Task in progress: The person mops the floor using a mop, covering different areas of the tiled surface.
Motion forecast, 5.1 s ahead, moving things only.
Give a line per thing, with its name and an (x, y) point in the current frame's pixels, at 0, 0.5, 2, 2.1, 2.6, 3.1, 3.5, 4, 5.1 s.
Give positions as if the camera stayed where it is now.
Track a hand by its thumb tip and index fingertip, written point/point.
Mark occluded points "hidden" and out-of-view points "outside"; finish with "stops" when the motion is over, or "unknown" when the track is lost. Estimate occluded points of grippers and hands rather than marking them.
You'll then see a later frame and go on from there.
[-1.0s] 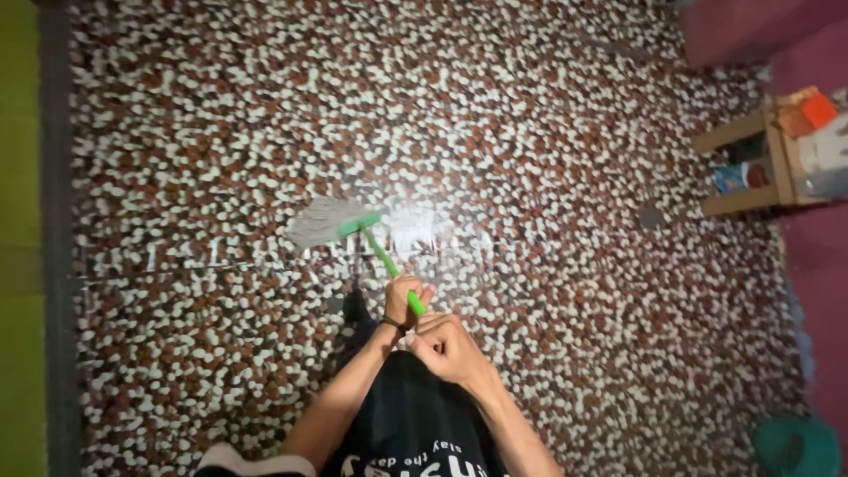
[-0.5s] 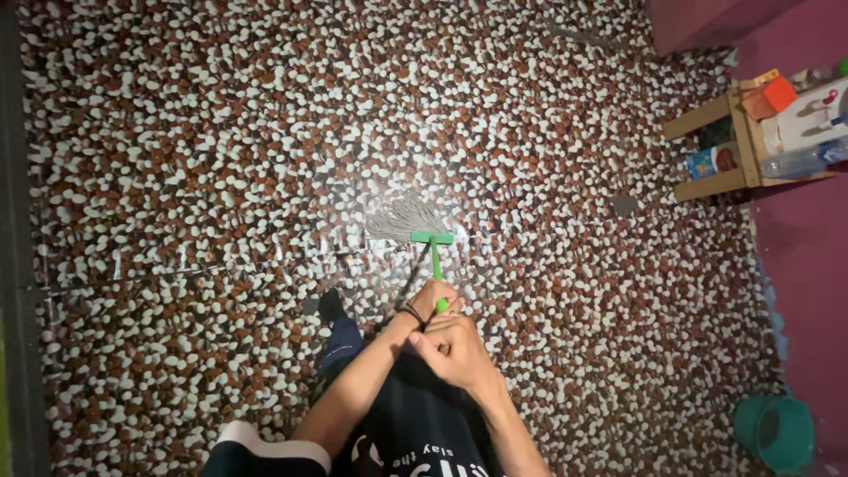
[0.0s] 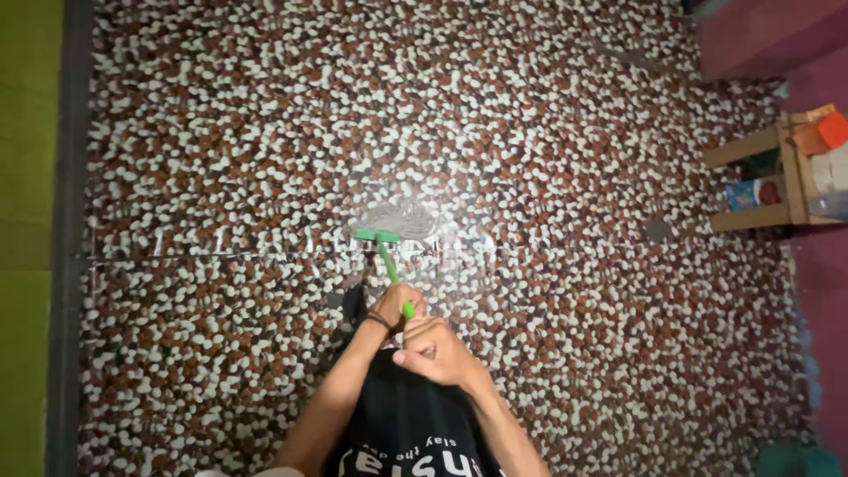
green-handled string mop: (390, 264) (334, 270) (362, 230) (361, 229) (369, 249) (443, 273) (518, 314) (623, 412) outside
left hand: (421, 306)/(411, 310) (388, 293)/(373, 303) (408, 268)/(401, 272) (406, 263)/(398, 269) (391, 289)/(389, 268) (441, 291)/(440, 286) (491, 326)/(487, 322) (569, 410)/(574, 406) outside
right hand: (396, 357)/(432, 355) (357, 335)/(390, 333) (401, 314)/(428, 319) (400, 306)/(418, 317) (404, 323)/(420, 342) (441, 389)/(469, 414) (489, 422)/(507, 448) outside outside

